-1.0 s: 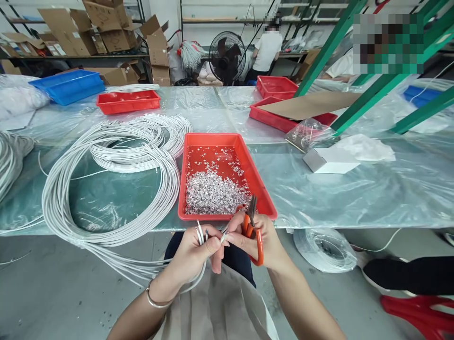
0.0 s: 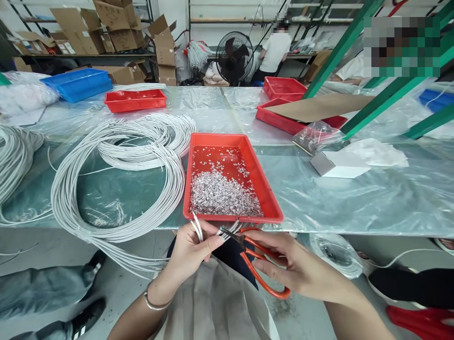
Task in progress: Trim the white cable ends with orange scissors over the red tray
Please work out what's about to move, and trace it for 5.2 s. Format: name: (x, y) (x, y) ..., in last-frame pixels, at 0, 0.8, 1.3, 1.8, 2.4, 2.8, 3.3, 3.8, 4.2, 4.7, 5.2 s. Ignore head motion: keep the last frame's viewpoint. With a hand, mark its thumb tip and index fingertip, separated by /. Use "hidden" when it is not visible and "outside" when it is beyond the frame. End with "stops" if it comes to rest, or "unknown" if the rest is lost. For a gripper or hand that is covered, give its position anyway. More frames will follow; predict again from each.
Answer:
orange-handled scissors: (254, 205) (266, 247) (248, 219) (255, 227) (242, 214) (248, 224) (246, 223) (244, 223) (242, 244) stops
bunch of white cables: (199, 231) (204, 231) (211, 231) (204, 232) (203, 225) (199, 228) (201, 239) (194, 236) (185, 221) (188, 226) (189, 225)
left hand: (223, 237)/(216, 239) (220, 235)/(222, 246) (227, 238)/(222, 255) (226, 234)/(225, 241) (226, 231)/(217, 234) (222, 228)/(216, 234) (213, 232)/(214, 240) (212, 246)/(215, 241) (211, 217)/(205, 224) (214, 221)/(209, 227) (214, 221)/(209, 228)

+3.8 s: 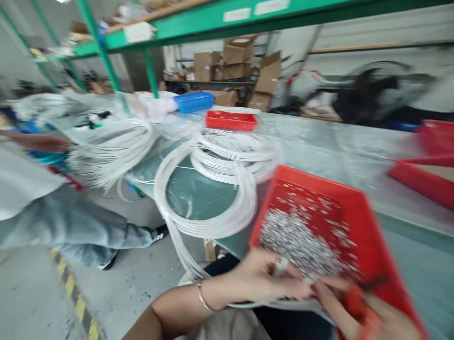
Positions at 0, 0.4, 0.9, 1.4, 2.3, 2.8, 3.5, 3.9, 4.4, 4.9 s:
orange-handled scissors: (360, 302) (348, 326) (352, 331) (351, 325) (379, 324) (367, 319) (374, 256) (368, 315) outside outside
bunch of white cables: (281, 269) (270, 247) (269, 254) (271, 254) (283, 274) (279, 264) (285, 267) (286, 263) (276, 280) (289, 284)
left hand: (314, 297)/(306, 293) (310, 264)/(292, 265) (306, 270)/(295, 272) (308, 270)/(295, 271) (314, 284)/(311, 290) (321, 288)/(309, 289) (329, 290)/(323, 294) (297, 267)/(308, 274) (321, 300)/(307, 302) (326, 306)/(309, 318)
right hand: (303, 268)/(303, 262) (343, 332)/(329, 285) (347, 334)/(325, 301) (352, 330)/(326, 297) (322, 293)/(329, 299) (320, 291)/(328, 302) (346, 249)/(358, 267) (362, 333)/(367, 298) outside outside

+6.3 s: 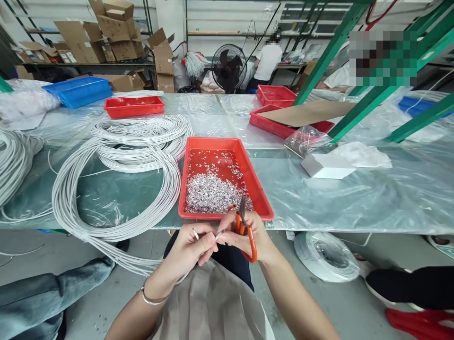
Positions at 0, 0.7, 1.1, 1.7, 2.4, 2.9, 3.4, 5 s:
orange-handled scissors: (245, 230) (253, 232) (250, 233) (246, 252) (245, 257) (244, 256) (234, 245) (292, 213)
bunch of white cables: (202, 236) (209, 243) (199, 232) (199, 231) (200, 259) (214, 273) (208, 266) (138, 143)
left hand: (218, 235)/(218, 250) (225, 244)/(223, 252) (218, 228)/(218, 231) (205, 231)/(200, 237) (209, 252)/(208, 264) (217, 273)/(214, 285) (212, 268)/(209, 279) (148, 175)/(159, 176)
right hand: (219, 241)/(220, 231) (224, 244)/(231, 241) (222, 227)/(230, 231) (240, 254)/(228, 233) (241, 263)/(227, 255) (229, 279)/(216, 267) (212, 272)/(222, 261) (280, 213)/(282, 205)

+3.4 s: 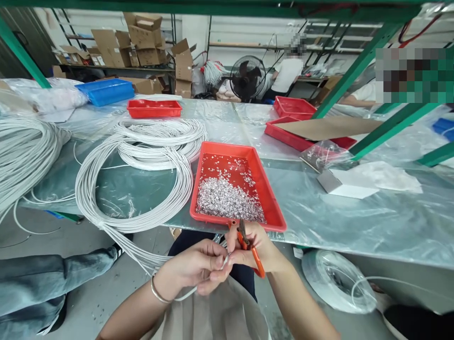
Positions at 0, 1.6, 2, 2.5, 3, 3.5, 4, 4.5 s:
orange-handled scissors: (248, 246) (307, 224) (308, 241) (259, 274) (261, 272) (260, 268) (263, 261) (260, 242)
bunch of white cables: (221, 263) (165, 140) (232, 196) (203, 233) (205, 233) (205, 231) (209, 226) (211, 226)
left hand: (226, 264)/(220, 276) (171, 169)/(179, 172) (247, 200)/(256, 201) (227, 239)/(225, 247) (230, 240)/(231, 247) (230, 239)/(231, 243) (228, 237)/(227, 247) (232, 237)/(229, 250)
right hand: (227, 268)/(234, 260) (295, 222)/(296, 215) (311, 255)/(286, 223) (258, 283)/(244, 263) (259, 276)/(246, 257) (256, 273)/(243, 253) (258, 263)/(247, 257) (230, 241)/(236, 244)

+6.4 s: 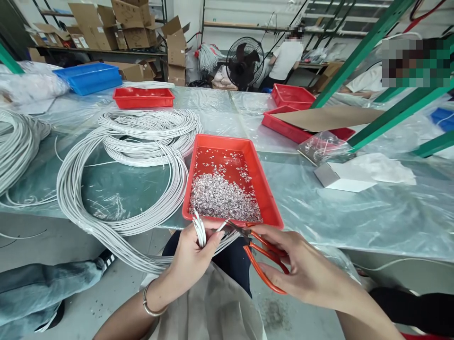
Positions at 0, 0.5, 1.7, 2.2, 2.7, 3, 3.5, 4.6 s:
orange-handled scissors: (259, 251) (261, 254) (259, 251) (256, 252) (259, 250) (262, 246) (253, 248) (259, 197)
bunch of white cables: (199, 230) (200, 232) (209, 242) (207, 242) (208, 240) (209, 241) (202, 237) (208, 236)
left hand: (219, 232)/(223, 229) (219, 233)/(224, 232) (229, 250)/(230, 261) (230, 245)/(230, 251) (231, 248)/(229, 260) (234, 249)/(229, 262) (229, 241)/(221, 248) (233, 241)/(234, 252)
right hand: (258, 264)/(245, 238) (263, 267)/(251, 233) (230, 249)/(235, 245) (227, 249)/(233, 250) (228, 249)/(235, 243) (231, 248)/(238, 247) (224, 244)/(230, 249) (253, 204)/(254, 191)

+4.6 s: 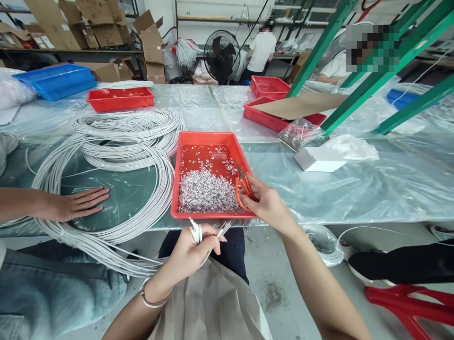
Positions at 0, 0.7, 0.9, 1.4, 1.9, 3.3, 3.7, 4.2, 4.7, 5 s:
orange-handled scissors: (243, 189) (259, 272) (256, 270) (259, 262) (239, 223) (245, 265) (246, 261) (252, 252) (251, 225) (242, 223)
bunch of white cables: (196, 233) (193, 239) (193, 242) (192, 242) (198, 239) (188, 240) (188, 241) (194, 238) (195, 236) (201, 232)
left hand: (221, 234)/(223, 245) (216, 240)/(215, 244) (219, 246)/(215, 248) (212, 251)/(211, 264) (212, 236)/(218, 245) (213, 236)/(214, 238) (213, 235)/(215, 237) (217, 246)/(223, 254) (224, 239)/(225, 243) (223, 242)/(225, 249)
right hand: (238, 196)/(238, 183) (259, 289)/(238, 254) (253, 274)/(235, 253) (254, 270)/(237, 255) (223, 231)/(236, 244) (244, 276)/(234, 252) (243, 266)/(231, 249) (232, 262)/(226, 247) (230, 240)/(230, 241) (233, 235)/(235, 245)

